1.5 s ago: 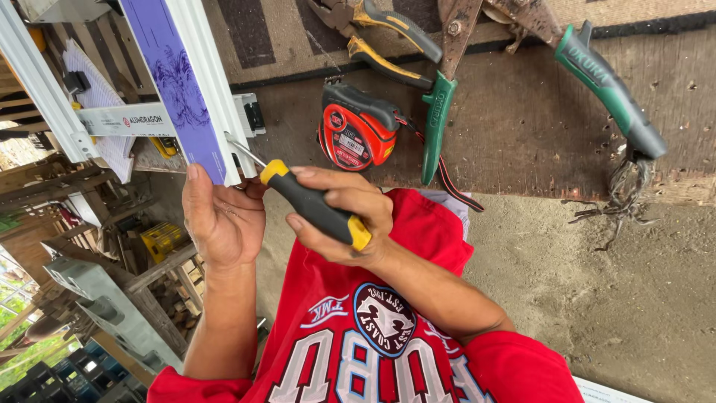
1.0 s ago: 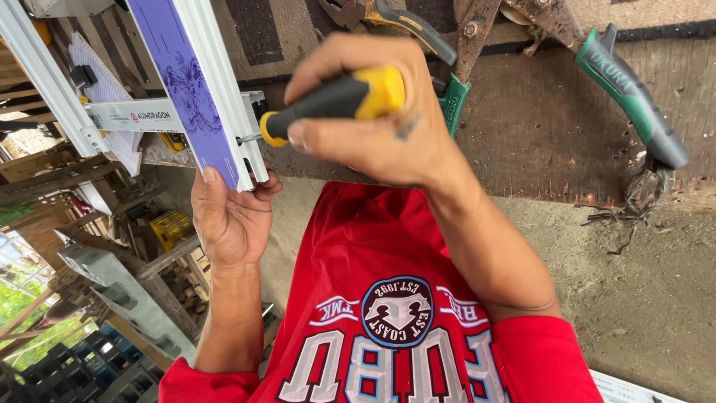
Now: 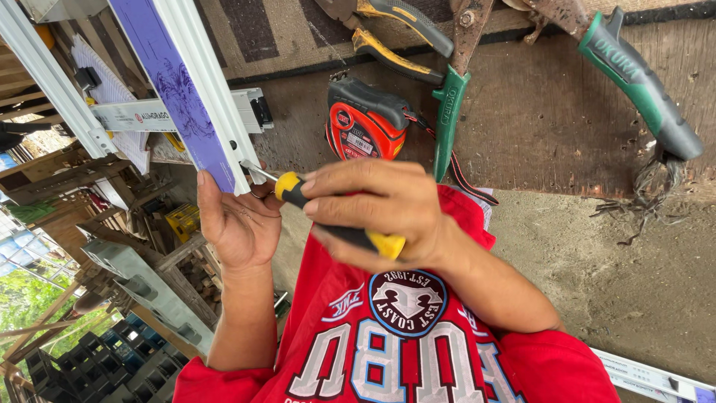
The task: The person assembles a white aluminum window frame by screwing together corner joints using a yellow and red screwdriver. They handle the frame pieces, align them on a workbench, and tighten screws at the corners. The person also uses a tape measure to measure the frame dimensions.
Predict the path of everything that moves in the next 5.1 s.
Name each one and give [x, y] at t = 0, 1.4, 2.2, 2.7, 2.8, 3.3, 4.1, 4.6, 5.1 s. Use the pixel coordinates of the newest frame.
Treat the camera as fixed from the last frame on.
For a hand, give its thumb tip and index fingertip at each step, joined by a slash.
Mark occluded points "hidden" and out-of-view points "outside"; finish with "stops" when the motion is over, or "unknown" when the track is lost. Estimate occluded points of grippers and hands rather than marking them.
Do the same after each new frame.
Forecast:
black and yellow screwdriver: [327, 210] [290, 108] [303, 104] [419, 150] [479, 156] outside hidden [620, 111] [519, 107]
white aluminum window frame with purple film: [182, 84] [184, 64] [196, 102] [220, 114] [220, 114] [176, 72] [158, 18] [215, 111] [242, 97]
left hand: [200, 179]/[230, 153] [201, 157]/[222, 119] [287, 168]/[236, 144] [289, 186]/[230, 118] [304, 187]/[249, 116] [345, 173]/[248, 68] [364, 191]/[265, 92] [326, 160]/[297, 123] [292, 153]/[277, 128]
right hand: [318, 231]/[313, 204] [220, 116]/[252, 127] [257, 136]/[259, 41] [410, 125]/[418, 97] [509, 136]/[491, 119] unknown

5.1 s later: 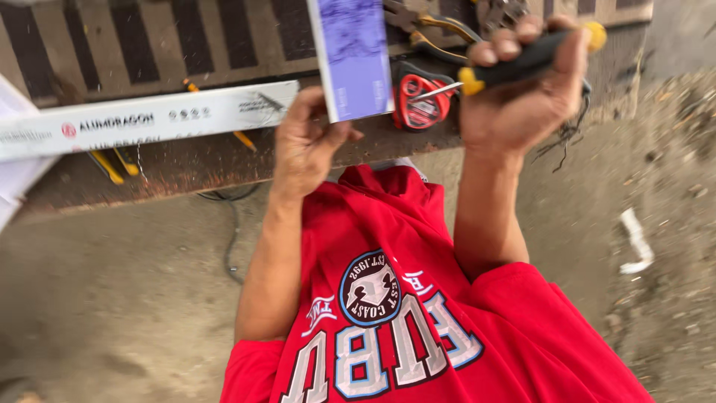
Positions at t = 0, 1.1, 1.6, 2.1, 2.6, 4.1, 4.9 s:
black and yellow screwdriver: [520, 63] [409, 62] [345, 56] [332, 53] [355, 56] [495, 5] [436, 125]
white aluminum window frame with purple film: [351, 50] [206, 36] [224, 60] [253, 73] [294, 78] [343, 60] [326, 30]
left hand: [349, 121]/[340, 97] [250, 164]/[229, 136] [269, 164]/[245, 136] [281, 156]/[263, 134] [316, 157]/[287, 133] [393, 119]/[354, 99] [317, 182]/[309, 163]
right hand: [590, 41]/[556, 33] [440, 49]/[431, 31] outside/[360, 17] outside/[338, 28] outside/[348, 30] outside [429, 119]/[449, 91]

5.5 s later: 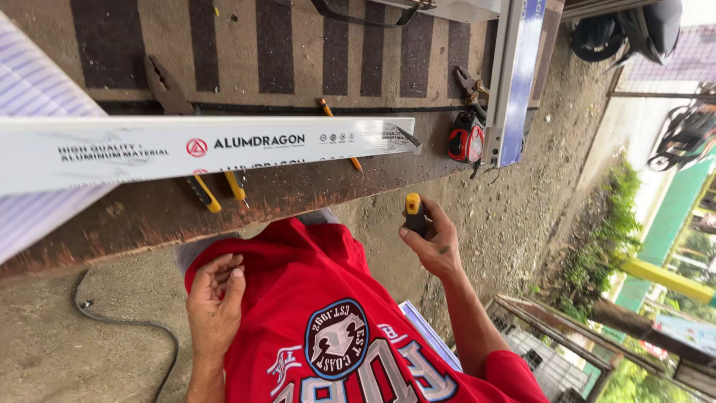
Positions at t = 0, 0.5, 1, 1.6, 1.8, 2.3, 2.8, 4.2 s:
black and yellow screwdriver: [415, 215] [398, 144] [346, 61] stops
white aluminum window frame with purple film: [517, 78] [517, 78] [517, 78] [550, 71] [684, 25] stops
left hand: [239, 273]/[231, 258] [179, 295]/[171, 292] [157, 289]/[152, 288] [124, 271]/[112, 265] [129, 312]/[121, 299] [145, 314]/[131, 300] [170, 328]/[150, 311] [247, 384]/[187, 398]
right hand: [405, 231]/[416, 202] [391, 163]/[416, 135] [386, 157]/[392, 133] [487, 194]/[475, 183] [418, 190]/[410, 192] [355, 164]/[353, 162] [345, 177]/[343, 171] [355, 198]/[357, 195]

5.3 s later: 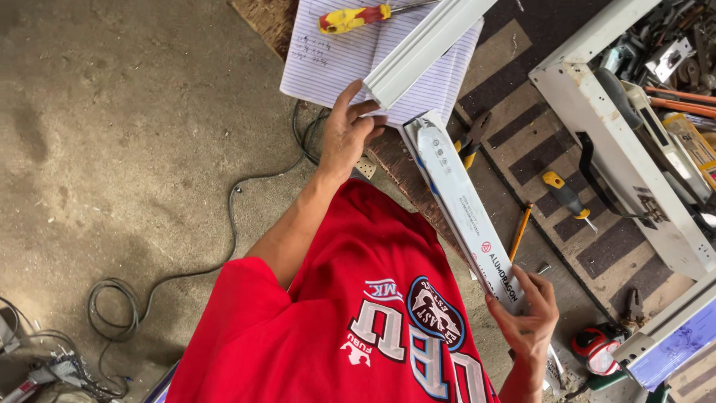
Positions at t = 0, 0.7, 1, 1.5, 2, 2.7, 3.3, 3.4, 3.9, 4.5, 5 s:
white aluminum window frame with purple film: [677, 334] [661, 348] [659, 350] [639, 356] [638, 357] [633, 368] [664, 342] [637, 333] [596, 302] [599, 289] [610, 271]
white ALUMDRAGON aluminum rail: [483, 244] [475, 242] [480, 242] [456, 233] [468, 245] [494, 237] [438, 218] [431, 214] [412, 192] [405, 185] [404, 174]
left hand: [368, 119]/[357, 81] [357, 97]/[359, 74] [353, 90]/[350, 63] [321, 67]/[296, 41] [342, 73]/[336, 53] [337, 71]/[358, 60] [297, 49]/[327, 23] [301, 35]/[318, 12] outside outside outside
right hand: [490, 299]/[515, 269] [484, 280]/[505, 255] [483, 278]/[506, 248] [473, 279]/[495, 253] [475, 285]/[493, 259] [493, 272]/[513, 249] [456, 273]/[482, 255] [453, 271]/[477, 251] [457, 258]/[476, 234] [449, 257]/[471, 234] [456, 267]/[488, 236]

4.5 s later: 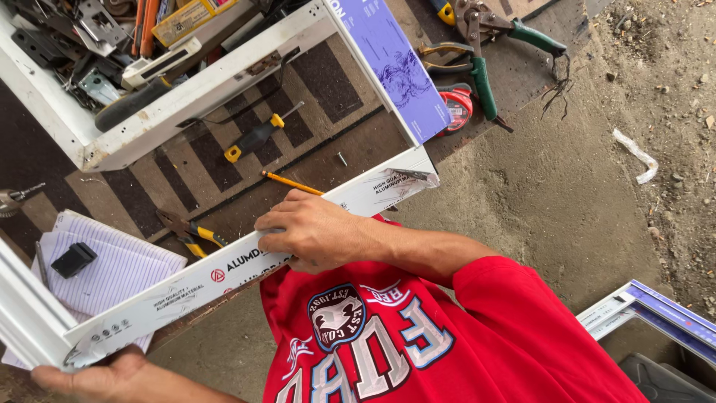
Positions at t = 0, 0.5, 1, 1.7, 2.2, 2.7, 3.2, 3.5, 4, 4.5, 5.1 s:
white aluminum window frame with purple film: [389, 67] [372, 52] [392, 31] [430, 16] [405, 31] [403, 45] [374, 51] [337, 37] [413, 101] [415, 94] outside
white ALUMDRAGON aluminum rail: [246, 263] [229, 271] [239, 264] [265, 238] [242, 239] [254, 231] [251, 229] [227, 236] [243, 229] [236, 234] [218, 224]
left hand: [36, 365]/[36, 341] [10, 369]/[4, 348] [8, 374]/[0, 356] [46, 376]/[20, 343] [19, 393]/outside [62, 374]/[41, 341] [102, 352]/[62, 341] [146, 323]/[94, 332] [157, 302]/[98, 309] [173, 285]/[117, 294] [170, 265]/[134, 279]
right hand: [294, 263]/[267, 246] [290, 276]/[253, 251] [421, 200]/[404, 126] [410, 181]/[405, 133] [392, 167]/[408, 135] [379, 178]/[419, 118] [392, 168]/[435, 115] [431, 122]/[475, 89] [457, 97]/[444, 85] [457, 91]/[504, 49] [355, 118]/[350, 97]

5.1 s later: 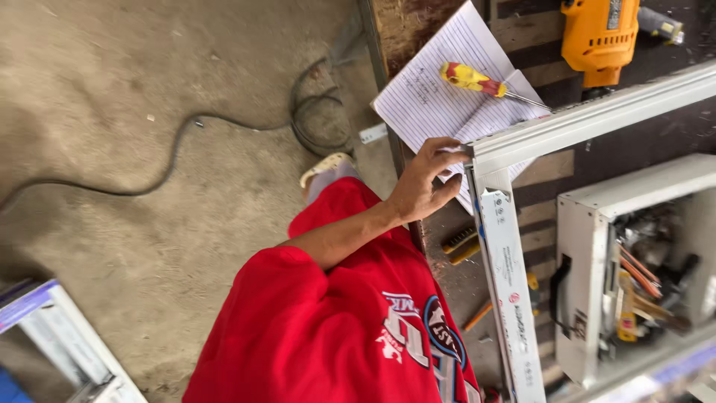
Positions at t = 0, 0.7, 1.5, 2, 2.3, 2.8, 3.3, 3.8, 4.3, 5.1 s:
white aluminum window frame with purple film: [654, 378] [642, 399] stops
white ALUMDRAGON aluminum rail: [512, 291] [520, 317] stops
yellow and red screwdriver: [487, 86] [487, 86] [487, 86] [487, 86] [487, 86] [487, 86] [487, 86] [489, 81] [485, 325] outside
left hand: [456, 184]/[464, 156] [399, 207]/[404, 200] [450, 324]/[467, 311] [441, 325]/[444, 320] [429, 368]/[431, 361] [410, 321]/[415, 312] [410, 269]/[415, 267] [461, 81]/[488, 52] [433, 316]/[454, 296] outside
right hand: [482, 326]/[497, 326] [438, 272]/[470, 281] [424, 376]/[437, 376] outside [493, 387]/[505, 390] outside [471, 289]/[505, 288] [439, 273]/[466, 266] [442, 316]/[452, 282] outside

